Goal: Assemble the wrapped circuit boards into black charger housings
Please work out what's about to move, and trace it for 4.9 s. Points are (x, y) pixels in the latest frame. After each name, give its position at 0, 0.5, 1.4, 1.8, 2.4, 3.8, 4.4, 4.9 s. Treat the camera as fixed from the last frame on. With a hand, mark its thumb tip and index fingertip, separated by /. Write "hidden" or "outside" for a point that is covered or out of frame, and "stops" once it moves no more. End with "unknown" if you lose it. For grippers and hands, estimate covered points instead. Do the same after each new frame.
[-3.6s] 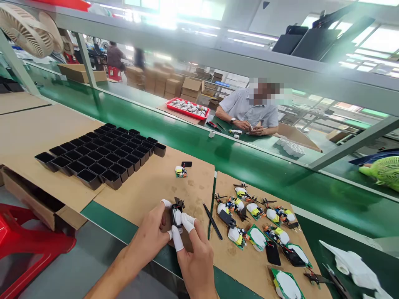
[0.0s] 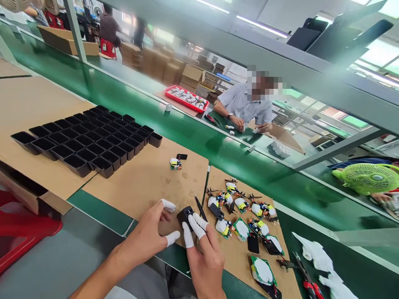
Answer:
black charger housing with board and plug cap: (186, 218) (186, 212) (228, 145) (209, 134) stops
empty black charger housing: (156, 140) (156, 140) (156, 140) (156, 140) (178, 151) (195, 187) (193, 191) (189, 179)
wrapped circuit board with black plug cap: (175, 164) (175, 164) (175, 164) (180, 161) hidden (221, 186) (217, 195) (208, 187)
left hand: (174, 229)/(173, 214) (160, 201)/(159, 202) (164, 207)/(163, 207) (164, 187)/(162, 190) (185, 170)/(184, 163) (195, 198)/(204, 174) (188, 198)/(205, 171) (189, 166)/(193, 172)
right hand: (193, 231)/(187, 220) (196, 227)/(196, 217) (226, 141)/(229, 141) (179, 160)/(184, 160) unknown

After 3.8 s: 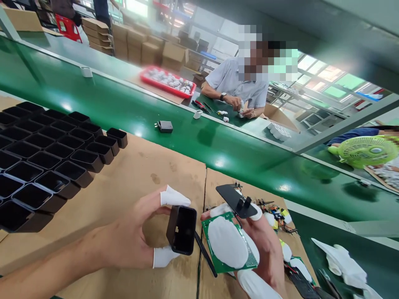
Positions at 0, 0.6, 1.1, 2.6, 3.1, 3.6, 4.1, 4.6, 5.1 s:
empty black charger housing: (182, 229) (181, 234) (175, 208) (180, 232) (180, 231) (181, 233) (180, 229) (179, 221) (179, 229)
wrapped circuit board with black plug cap: (229, 241) (223, 253) (208, 242) hidden (197, 238) (196, 237) (194, 233) (210, 237) (205, 240)
left hand: (183, 253)/(194, 211) (173, 249)/(197, 208) (170, 193)/(178, 198) (188, 252)/(195, 214) (187, 251)/(198, 214) (186, 252)/(198, 214) (189, 247)/(198, 214) (186, 242)/(190, 209) (184, 244)/(191, 209)
right hand: (238, 205)/(219, 185) (237, 224)/(228, 225) (228, 205)/(201, 202) unknown

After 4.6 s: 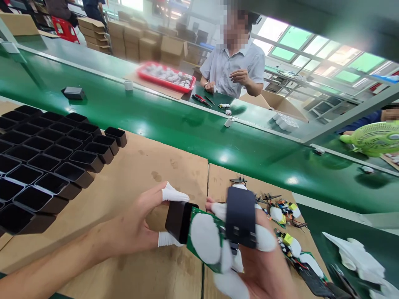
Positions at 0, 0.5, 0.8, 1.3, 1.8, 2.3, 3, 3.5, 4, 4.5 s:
empty black charger housing: (180, 221) (180, 229) (179, 229) (178, 228) (178, 228) (179, 228) (180, 232) stops
wrapped circuit board with black plug cap: (210, 239) (205, 242) (202, 243) (197, 238) (197, 237) (200, 240) (201, 245) (198, 242) (197, 238) (199, 237)
right hand: (209, 251)/(218, 202) (208, 271)/(222, 216) (209, 272)/(226, 214) (192, 269)/(204, 206) (192, 267)/(201, 203) (203, 271)/(211, 211) (201, 282)/(217, 215) (197, 268)/(207, 217) (195, 260)/(203, 203) (188, 261)/(196, 203)

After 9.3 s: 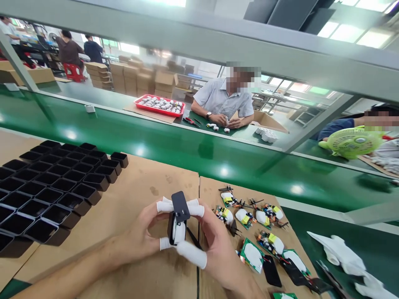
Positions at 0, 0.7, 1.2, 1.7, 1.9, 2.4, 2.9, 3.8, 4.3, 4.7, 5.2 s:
empty black charger housing: (175, 228) (178, 223) (173, 236) (173, 238) (173, 238) (172, 238) (172, 238) (171, 237) (171, 237) (172, 234) (175, 234)
wrapped circuit board with black plug cap: (180, 229) (189, 243) (199, 256) (192, 252) (193, 253) (189, 249) (192, 252) (189, 248) (187, 245) (184, 239) (182, 236)
left hand: (177, 242)/(180, 212) (180, 239)/(179, 210) (179, 248)/(182, 216) (179, 253)/(181, 216) (179, 253)/(181, 217) (180, 253)/(182, 216) (180, 256)/(181, 215) (180, 256)/(182, 216) (181, 253)/(182, 216) (180, 252)/(181, 214) (180, 246)/(182, 216)

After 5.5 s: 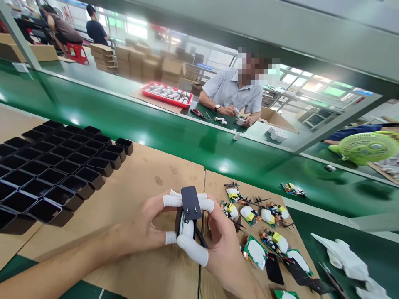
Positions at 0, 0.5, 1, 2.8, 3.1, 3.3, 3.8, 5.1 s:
empty black charger housing: (182, 227) (184, 229) (184, 229) (160, 181) (163, 182) (164, 180) (165, 191) (181, 242)
wrapped circuit board with black plug cap: (187, 228) (187, 230) (186, 230) (166, 229) stops
wrapped circuit board with yellow tape: (291, 189) (291, 189) (291, 189) (291, 189) (254, 171) (238, 163) (186, 196) (204, 207)
left hand: (187, 237)/(192, 208) (184, 234)/(195, 209) (185, 235)/(190, 212) (169, 189)/(154, 174) (170, 188)/(158, 177) (170, 190)/(159, 177) (163, 188)/(180, 183) (175, 276)/(185, 221)
right hand: (171, 241)/(183, 198) (192, 220)/(186, 198) (191, 224)/(183, 203) (192, 202)/(201, 196) unknown

